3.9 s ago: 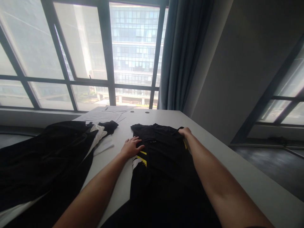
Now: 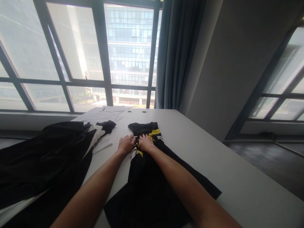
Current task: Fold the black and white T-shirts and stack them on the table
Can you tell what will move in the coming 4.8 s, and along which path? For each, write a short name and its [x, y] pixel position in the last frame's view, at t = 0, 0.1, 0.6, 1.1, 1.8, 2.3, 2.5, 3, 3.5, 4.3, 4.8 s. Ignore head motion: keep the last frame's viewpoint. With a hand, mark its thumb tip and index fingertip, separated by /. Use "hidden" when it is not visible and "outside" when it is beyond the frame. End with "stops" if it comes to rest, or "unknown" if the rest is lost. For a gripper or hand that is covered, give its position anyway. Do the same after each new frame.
black T-shirt with yellow and white print: [148, 166] [148, 165] [147, 161] [150, 165] [157, 181] [161, 185] [160, 186] [158, 182] [157, 184] [156, 183] [155, 186]
left hand: [135, 138]/[135, 137] [135, 138]/[135, 137] [137, 140]/[137, 139] [138, 162]/[138, 154] [127, 206]/[126, 193] [149, 226]/[157, 206] outside/[169, 221] outside [158, 217]/[158, 213] [140, 224]/[145, 219] outside/[135, 222]
right hand: [139, 140]/[139, 136] [139, 140]/[139, 136] [138, 140]/[139, 134] [168, 156]/[171, 149] [194, 173]/[190, 163] [185, 203]/[177, 188] [178, 203]/[170, 188] [163, 198]/[168, 184] [168, 185]/[162, 178] [155, 216]/[156, 208] [174, 221]/[156, 212]

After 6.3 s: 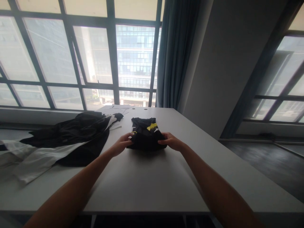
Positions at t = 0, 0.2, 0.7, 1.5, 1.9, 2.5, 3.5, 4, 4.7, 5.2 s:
black T-shirt with yellow and white print: [146, 135] [146, 137] [144, 142] [144, 140] [144, 139] [144, 138] [144, 137] [145, 135] [146, 136] [143, 137]
left hand: [135, 142]/[136, 138] [132, 139]/[134, 135] [134, 133]/[135, 132] [132, 131]/[130, 124] [138, 143]/[138, 136] [140, 152]/[140, 142] [134, 144]/[134, 145] [136, 148]/[136, 141] [129, 130]/[132, 135] [128, 125]/[130, 128]
right hand: [158, 143]/[154, 137] [163, 138]/[157, 133] [156, 132]/[156, 130] [158, 132]/[159, 126] [158, 141]/[156, 136] [146, 142]/[146, 135] [154, 140]/[152, 139] [161, 139]/[159, 138] [159, 132]/[156, 135] [155, 132]/[155, 129]

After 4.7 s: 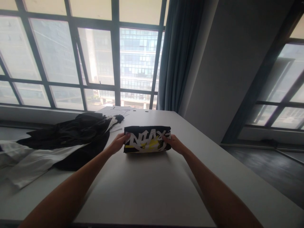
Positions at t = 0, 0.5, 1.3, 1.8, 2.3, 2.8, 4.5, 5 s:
black T-shirt with yellow and white print: [147, 139] [145, 140] [143, 145] [144, 144] [144, 145] [144, 144] [194, 139] [198, 142]
left hand: [131, 134]/[132, 138] [129, 128]/[131, 131] [139, 145]/[136, 140] [144, 149]/[143, 143] [139, 145]/[134, 140] [138, 144]/[135, 140] [138, 148]/[137, 144] [118, 134]/[118, 135]
right hand: [162, 136]/[158, 139] [157, 136]/[157, 132] [149, 145]/[150, 140] unknown

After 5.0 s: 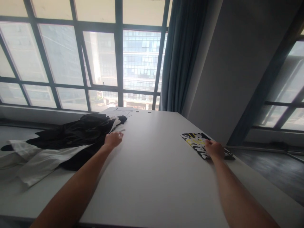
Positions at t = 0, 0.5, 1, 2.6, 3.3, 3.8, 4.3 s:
black Nike T-shirt: [78, 131] [97, 135] [120, 140] [147, 143] [146, 148] [151, 139] [142, 129]
right hand: [205, 140]/[205, 143] [180, 138]/[181, 143] [156, 153]/[152, 142] [158, 140]/[160, 143] [139, 136]/[130, 132] [148, 102]/[148, 105] [172, 98]/[172, 102]

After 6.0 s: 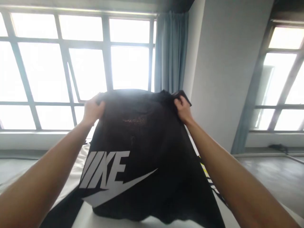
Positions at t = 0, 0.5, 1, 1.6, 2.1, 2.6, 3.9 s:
black Nike T-shirt: [140, 158] [144, 182] [143, 189] [134, 183] [137, 182] [136, 187] [145, 183]
left hand: [104, 100]/[103, 92] [126, 153]/[124, 148] [121, 172]/[119, 159] [119, 154]/[117, 148] [106, 143]/[104, 143] [116, 131]/[113, 134] [136, 148]/[132, 143]
right hand: [173, 98]/[175, 93] [155, 150]/[157, 144] [154, 159]/[158, 154] [147, 145]/[149, 138] [155, 153]/[157, 150] stops

